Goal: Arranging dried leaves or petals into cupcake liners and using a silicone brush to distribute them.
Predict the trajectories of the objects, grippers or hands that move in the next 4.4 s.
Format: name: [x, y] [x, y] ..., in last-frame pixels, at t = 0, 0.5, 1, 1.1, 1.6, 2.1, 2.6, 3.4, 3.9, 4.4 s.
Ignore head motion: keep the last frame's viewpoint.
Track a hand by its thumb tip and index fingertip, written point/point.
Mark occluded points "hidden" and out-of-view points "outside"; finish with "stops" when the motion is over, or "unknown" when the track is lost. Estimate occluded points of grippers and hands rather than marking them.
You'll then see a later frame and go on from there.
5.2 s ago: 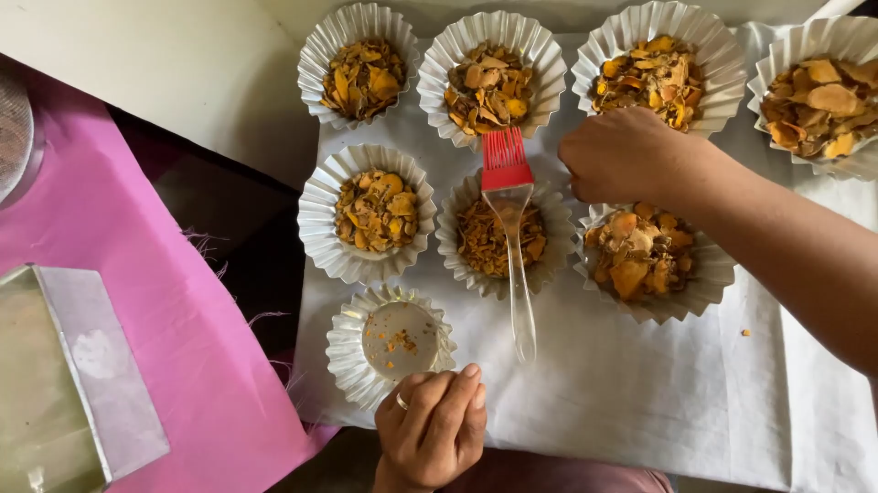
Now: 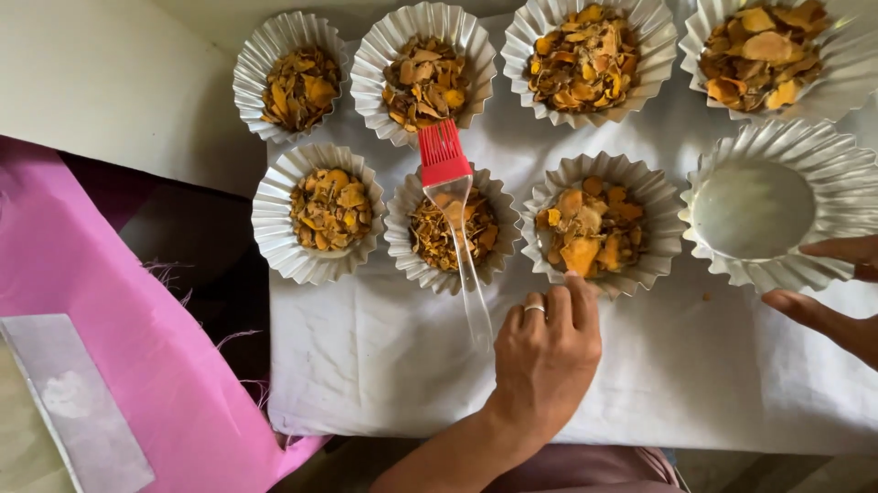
red silicone brush with clear handle: [456, 226] [456, 226] [456, 226] [456, 226] [456, 226] [448, 226] [422, 275] [447, 275] [511, 304] [449, 277]
small fluted metal tin: [779, 205] [785, 208] [732, 217] [663, 236] [583, 244] [582, 234] stops
large fluted metal tin of dried slices: [604, 225] [594, 222] [740, 229] [775, 231] [746, 239] stops
large dried orange slice: [580, 255] [580, 255] [580, 255] [580, 255] [580, 255] [580, 255] [580, 255] [687, 260] [625, 214] [634, 227]
left hand: [587, 284]/[569, 275] [584, 276]/[563, 280] [693, 306]/[714, 301] [694, 339]/[689, 341] [467, 378]/[465, 357] [425, 243]/[457, 209] [431, 235]/[440, 239] [500, 260]/[472, 236] [560, 293]/[552, 270] [497, 252]/[484, 241]
right hand: [774, 302]/[796, 256] [783, 295]/[813, 257] [756, 326]/[781, 258] [687, 335]/[713, 256] [611, 315]/[640, 241] [820, 196]/[818, 167] [745, 239]/[762, 207] [709, 252]/[717, 237] [681, 220]/[675, 183] [676, 229]/[677, 202]

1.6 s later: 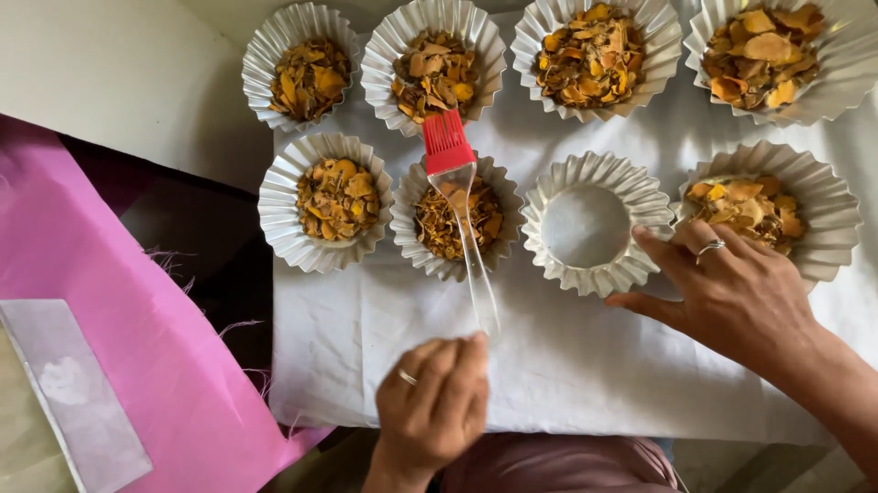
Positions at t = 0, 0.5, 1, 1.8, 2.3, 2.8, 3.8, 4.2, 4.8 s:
red silicone brush with clear handle: [461, 216] [457, 214] [437, 252] [463, 252] [525, 282] [465, 255] [528, 288] [570, 308] [502, 280]
large dried orange slice: [585, 238] [585, 238] [585, 238] [695, 242] [643, 188] [655, 196] [598, 202] stops
narrow dried orange slice: hidden hidden hidden hidden hidden hidden hidden [667, 219] [597, 247]
left hand: [477, 359]/[476, 338] [434, 231]/[466, 196] [446, 216]/[457, 216] [516, 238]/[489, 213] [574, 271]/[567, 248] [513, 231]/[500, 220] [575, 273]/[574, 261] [612, 280]/[603, 285] [555, 250]/[541, 233]
right hand: [616, 304]/[644, 231] [816, 190]/[814, 163] [745, 231]/[761, 200] [710, 244]/[718, 229] [687, 208]/[681, 173] [682, 216]/[683, 190] [720, 220]/[719, 215] [664, 236]/[676, 220] [708, 225]/[711, 183]

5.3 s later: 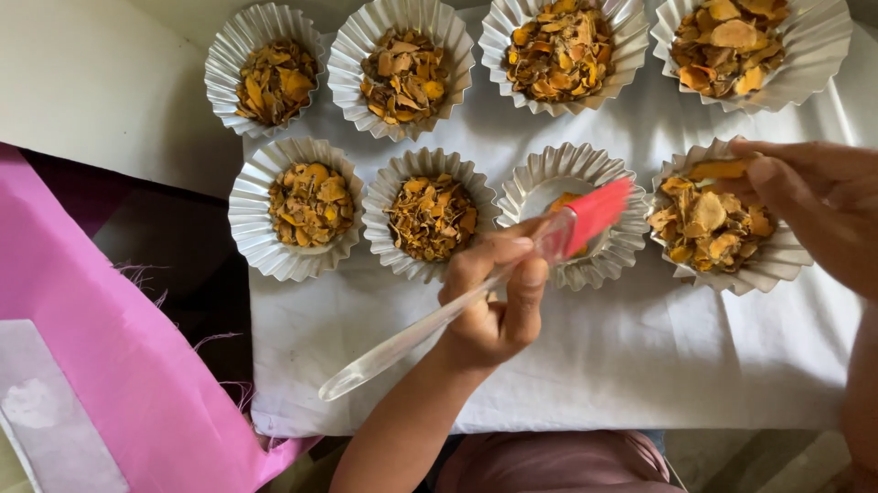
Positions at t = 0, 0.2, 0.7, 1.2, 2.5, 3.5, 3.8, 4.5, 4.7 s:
red silicone brush with clear handle: [487, 285] [529, 287] [456, 291] [472, 288] [444, 268] [496, 278] [469, 280] [442, 264] [447, 264]
long dried orange slice: [719, 170] [655, 198] hidden hidden hidden hidden hidden hidden hidden
small dried orange slice: hidden hidden hidden hidden hidden [622, 242] [576, 241] stops
left hand: [543, 271]/[529, 249] [569, 263]/[566, 244] [499, 259]/[485, 238] [521, 259]/[508, 232] [484, 249]/[470, 220] [539, 260]/[536, 237] [509, 265]/[502, 231] [483, 249]/[470, 231] [492, 250]/[477, 227]
right hand: [753, 173]/[717, 152] [674, 219]/[648, 198] [665, 210]/[671, 177] [700, 213]/[702, 181] [687, 193]/[684, 161] [651, 256]/[630, 270] [629, 248]/[621, 209] [665, 213]/[678, 194] [689, 203]/[693, 185]

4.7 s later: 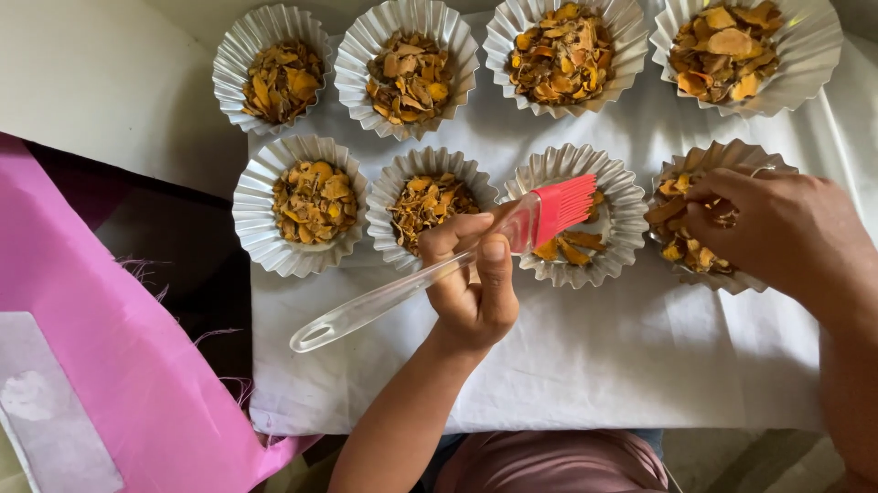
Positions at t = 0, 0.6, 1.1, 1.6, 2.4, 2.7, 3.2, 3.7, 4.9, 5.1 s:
red silicone brush with clear handle: [456, 262] [479, 254] [418, 254] [430, 263] [508, 280] [427, 251] [430, 215] [447, 235] [432, 224] [439, 229]
dried orange-brown slice: [667, 211] [643, 226] hidden hidden hidden hidden hidden hidden hidden hidden
left hand: [500, 247]/[485, 226] [531, 239]/[525, 236] [451, 235]/[440, 219] [471, 242]/[461, 224] [553, 257]/[551, 238] [457, 235]/[453, 222] [435, 207]/[439, 171] [477, 225]/[474, 187] [430, 220]/[436, 186] [443, 224]/[449, 190]
right hand: [689, 208]/[692, 192] [679, 229]/[665, 219] [739, 177]/[735, 157] [690, 209]/[689, 190] [675, 212]/[672, 195] [688, 192]/[683, 154] [674, 229]/[683, 186] [753, 174]/[742, 153] [702, 233]/[708, 204] [706, 219]/[719, 214]

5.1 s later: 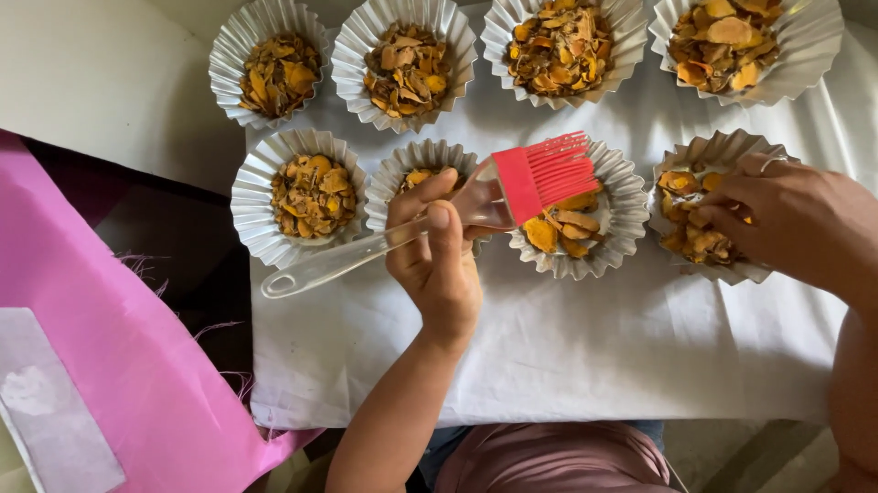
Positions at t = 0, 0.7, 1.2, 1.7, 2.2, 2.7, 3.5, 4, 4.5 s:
red silicone brush with clear handle: [436, 220] [507, 273] [460, 239] [482, 248] [521, 270] [467, 266] [470, 264] [527, 282] [436, 249]
left hand: [440, 215]/[446, 182] [552, 253]/[552, 226] [494, 222]/[493, 198] [528, 236]/[525, 209] [565, 265]/[568, 246] [513, 247]/[507, 225] [511, 240]/[495, 213] [566, 255]/[564, 234] [452, 250]/[439, 222]
right hand: [705, 212]/[719, 207] [640, 215]/[639, 202] [729, 200]/[729, 173] [702, 203]/[707, 194] [714, 216]/[707, 204] [629, 216]/[617, 199] [703, 225]/[702, 215] [683, 202]/[658, 187] [725, 171]/[717, 133]

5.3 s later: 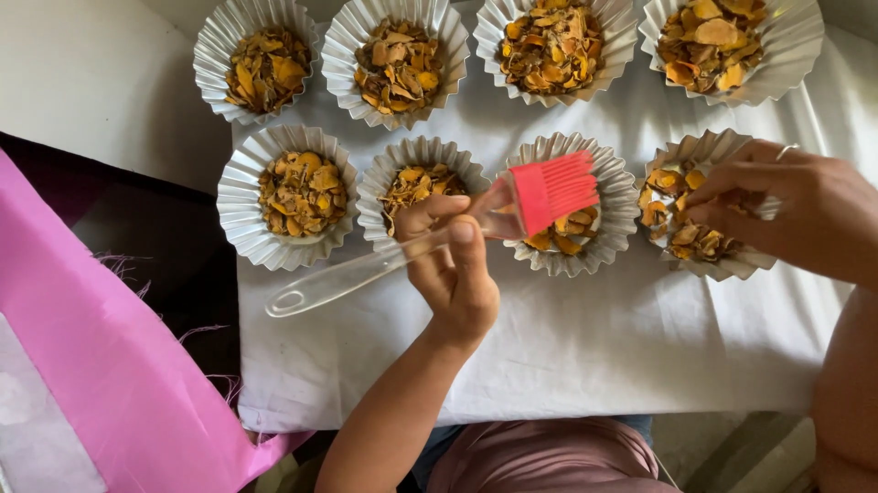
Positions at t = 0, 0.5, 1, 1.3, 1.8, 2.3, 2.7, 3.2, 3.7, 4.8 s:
red silicone brush with clear handle: [442, 236] [523, 277] [475, 266] [483, 263] [484, 266] [532, 301] [464, 256] [460, 251] [463, 243] [479, 252]
left hand: [465, 226]/[461, 209] [562, 254]/[563, 235] [516, 241]/[502, 215] [527, 238]/[512, 211] [528, 241]/[514, 214] [578, 258]/[568, 243] [504, 234]/[493, 208] [502, 234]/[495, 213] [505, 231]/[494, 214] [525, 228]/[507, 211]
right hand: [698, 217]/[693, 206] [655, 212]/[647, 198] [595, 226]/[597, 178] [713, 186]/[712, 173] [691, 219]/[690, 210] [642, 220]/[635, 192] [609, 230]/[615, 183] [648, 221]/[665, 171] [700, 190]/[701, 165] [681, 183]/[674, 155]

